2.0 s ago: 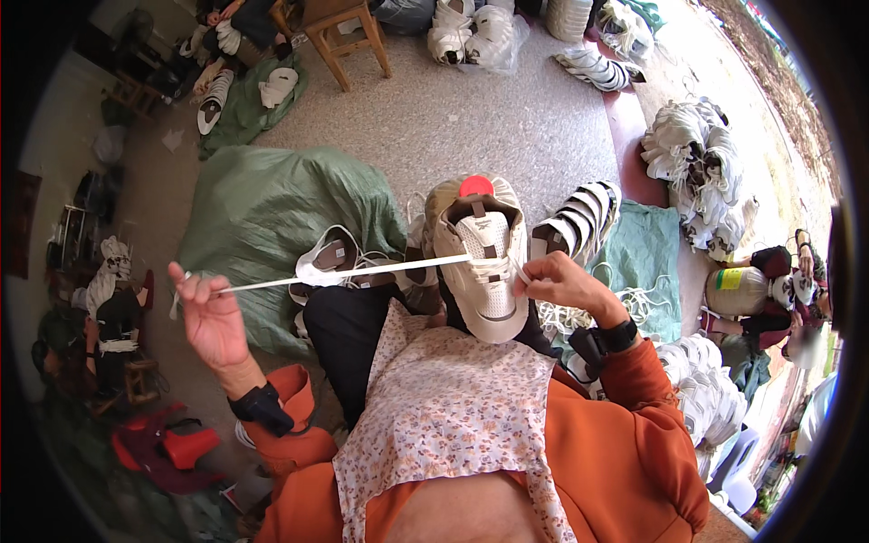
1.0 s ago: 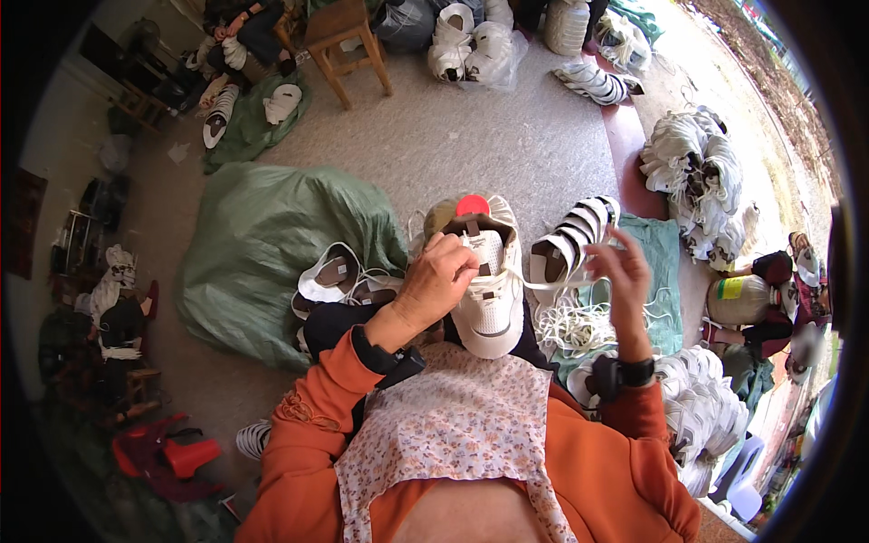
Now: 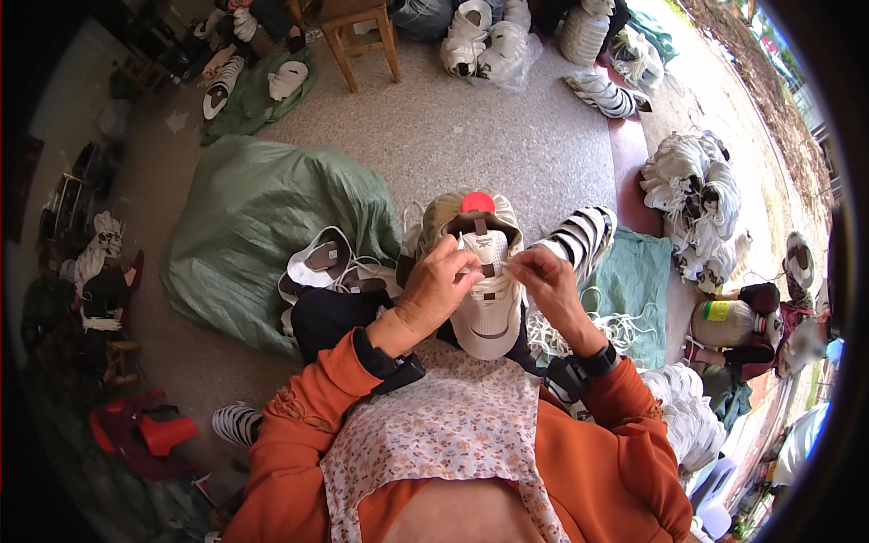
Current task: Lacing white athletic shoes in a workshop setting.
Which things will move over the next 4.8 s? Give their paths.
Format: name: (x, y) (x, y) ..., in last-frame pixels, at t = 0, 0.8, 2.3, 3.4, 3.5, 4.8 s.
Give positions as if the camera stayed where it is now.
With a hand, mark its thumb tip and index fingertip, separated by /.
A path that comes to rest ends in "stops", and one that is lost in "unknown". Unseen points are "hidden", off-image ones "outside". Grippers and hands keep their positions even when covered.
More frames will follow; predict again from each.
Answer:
left hand: (478, 276)/(476, 266) (478, 274)/(476, 265) (370, 265)/(376, 238) (461, 264)/(459, 264) (461, 264)/(459, 264) (477, 272)/(473, 265)

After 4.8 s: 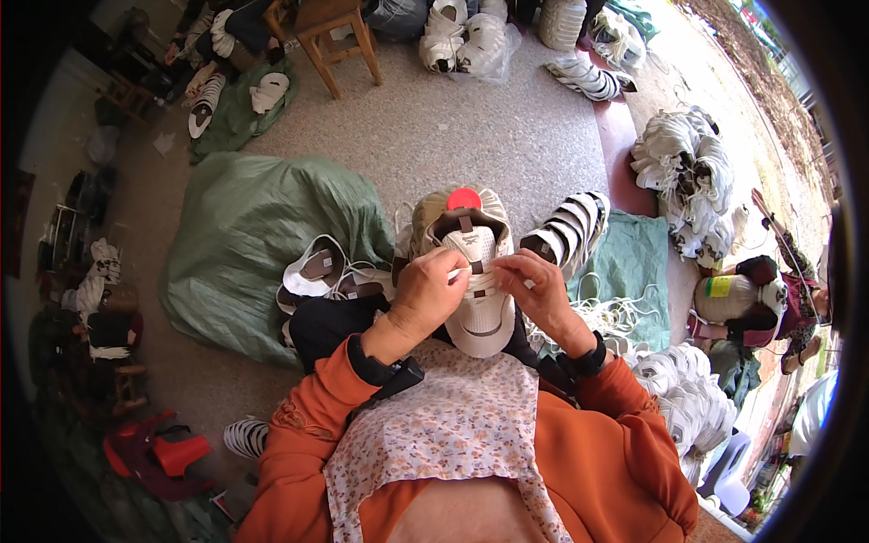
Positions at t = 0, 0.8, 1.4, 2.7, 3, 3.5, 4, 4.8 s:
white shoelace: (479, 280) (480, 269) (475, 274) (479, 269) (472, 273) (488, 271) (485, 276) (497, 273)
left hand: (467, 269)/(462, 263) (452, 301)/(451, 297) (439, 280)/(434, 270) (434, 283)/(424, 296) (426, 292)/(418, 301) (482, 251)/(484, 243) (489, 261)/(490, 252) (495, 261)/(495, 255)
right hand: (497, 279)/(494, 268) (616, 217)/(610, 220) (518, 244)/(510, 274) (647, 225)/(639, 219) (660, 244)/(656, 239) (542, 249)/(535, 248) (514, 267)/(511, 274) (512, 270)/(502, 231)

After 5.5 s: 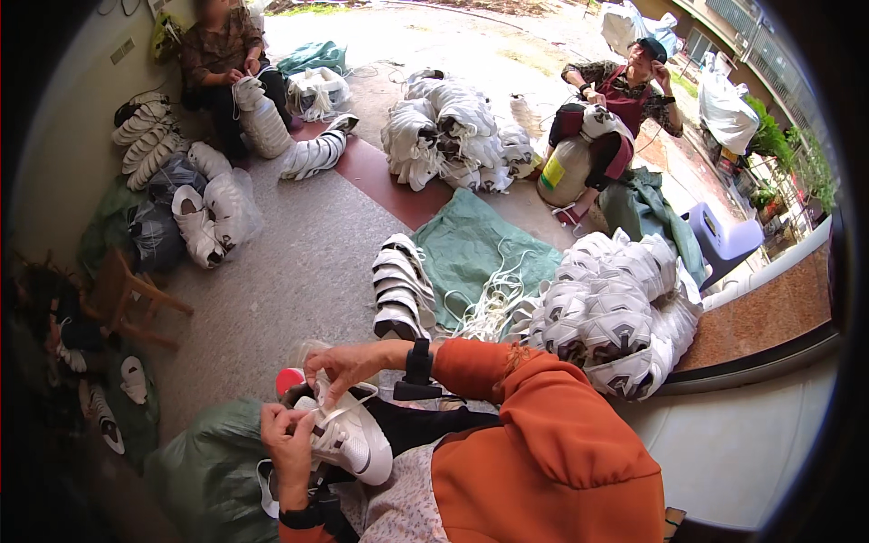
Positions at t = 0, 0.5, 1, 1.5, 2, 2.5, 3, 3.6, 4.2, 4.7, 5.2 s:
white shoelace: (330, 421) (321, 417) (322, 418) (336, 418) (336, 416) (337, 419) (340, 419) (345, 416) (336, 421) (341, 429) (355, 416)
left hand: (310, 420)/(304, 419) (164, 460)/(164, 461) (279, 443)/(271, 433) (322, 415)/(316, 403) (326, 412)/(317, 408) (325, 413)/(318, 408) (327, 415)/(319, 411) (332, 410)/(324, 407) (265, 523)/(254, 515) (305, 441)/(302, 433) (319, 413)/(308, 403)
right hand: (330, 408)/(315, 389) (329, 403)/(314, 385) (332, 398)/(316, 382) (330, 392)/(316, 377) (330, 395)/(315, 380) (333, 395)/(315, 379) (388, 390)/(378, 378) (549, 430)/(550, 432) (416, 400)/(406, 396) (385, 410)/(387, 407) (369, 405)/(376, 409)

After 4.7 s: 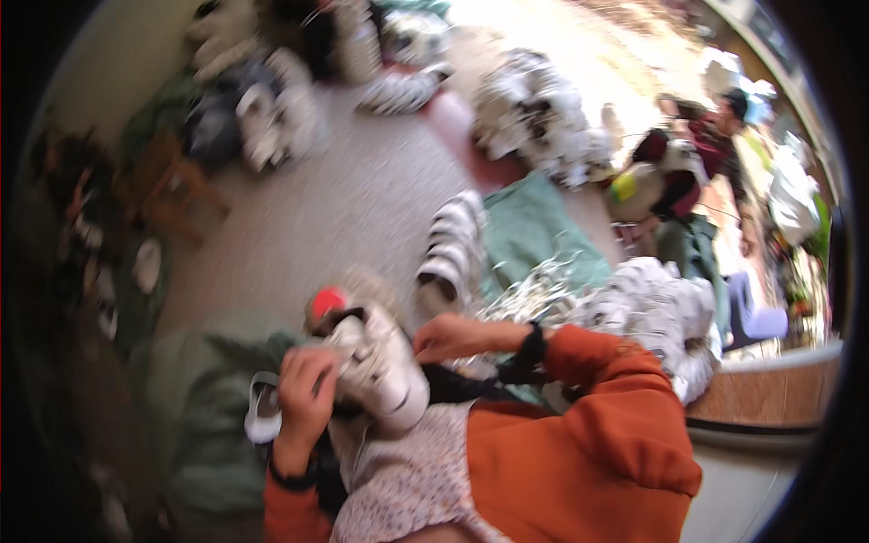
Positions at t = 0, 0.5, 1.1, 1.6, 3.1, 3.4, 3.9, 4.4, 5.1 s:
white shoelace: (367, 367) (383, 357) (382, 346) (383, 345) (382, 337) (383, 341) (372, 343) (355, 361) (384, 342)
left hand: (332, 370)/(334, 361) (356, 344)/(348, 331) (358, 335)/(342, 333) (352, 327)/(342, 344) (345, 409)/(350, 392) (344, 417)/(346, 411) (244, 454)/(248, 453) (180, 463)/(172, 447) (332, 369)/(336, 368)
right hand: (419, 359)/(420, 357) (411, 349)/(414, 355) (398, 329)/(398, 334) (401, 315)/(389, 321) (404, 316)/(405, 310) (414, 294)/(405, 290) (394, 292)/(386, 288) (359, 359)/(354, 357) (354, 349)/(339, 345)

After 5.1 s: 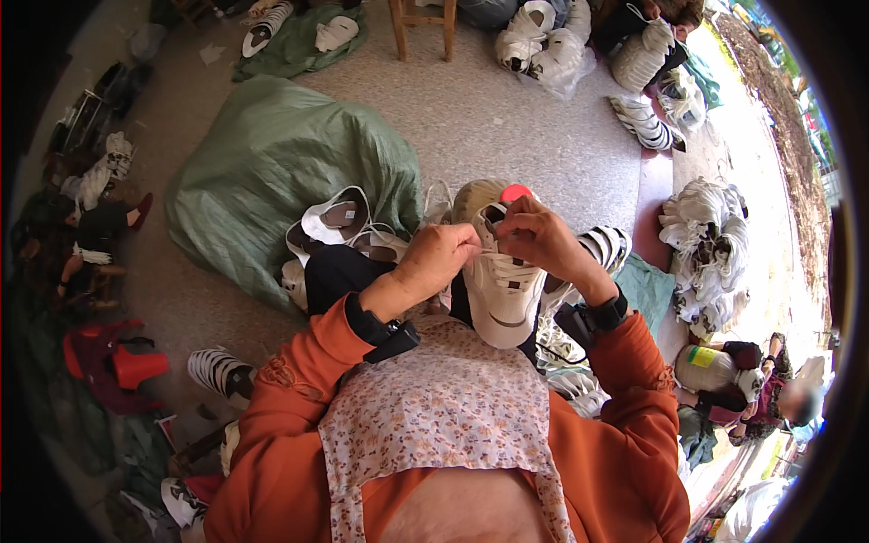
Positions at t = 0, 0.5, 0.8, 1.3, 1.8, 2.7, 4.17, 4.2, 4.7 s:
white shoelace: (509, 267) (511, 268) (510, 269) (517, 267) (521, 264) (517, 251) (524, 255) (525, 254) (534, 247)
left hand: (475, 244)/(475, 246) (490, 242)/(481, 243) (483, 248)/(473, 250) (496, 269)/(501, 246) (508, 260)/(502, 249) (492, 263)/(485, 256) (542, 222)/(543, 235) stops
right hand: (507, 249)/(501, 234) (507, 255)/(500, 240) (505, 254)/(498, 243) (505, 246)/(503, 240) (537, 220)/(537, 218) (557, 239)/(555, 236) (580, 215)/(560, 243) (576, 220)/(553, 252) (565, 215)/(552, 211)

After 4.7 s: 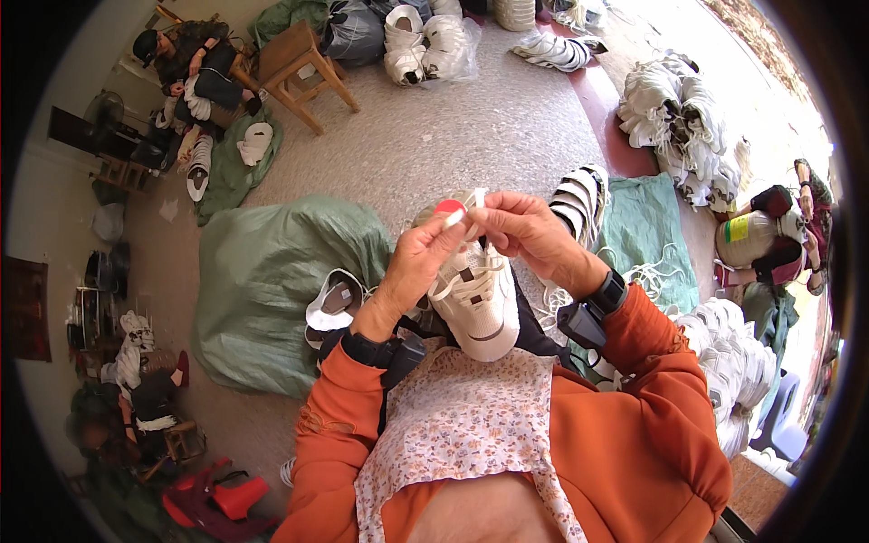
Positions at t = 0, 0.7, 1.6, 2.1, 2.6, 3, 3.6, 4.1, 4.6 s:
white shoelace: (470, 258) (467, 263) (453, 280) (459, 270) (463, 275) (467, 273) (458, 277) (469, 280) (471, 278)
left hand: (462, 229)/(478, 237) (372, 294)/(387, 288) (429, 219)/(431, 245) (330, 325)/(334, 328) (284, 305)/(292, 301) (281, 300)/(287, 295) (312, 294)/(317, 277) (423, 276)/(425, 279) (435, 271)/(435, 275)
right hand: (477, 214)/(467, 216) (545, 197)/(531, 202) (480, 274)/(459, 268) (546, 185)/(531, 186) (512, 241)/(508, 255) (505, 246)/(507, 260) (500, 227)/(507, 229) (449, 258)/(442, 256) (456, 268)/(442, 258)

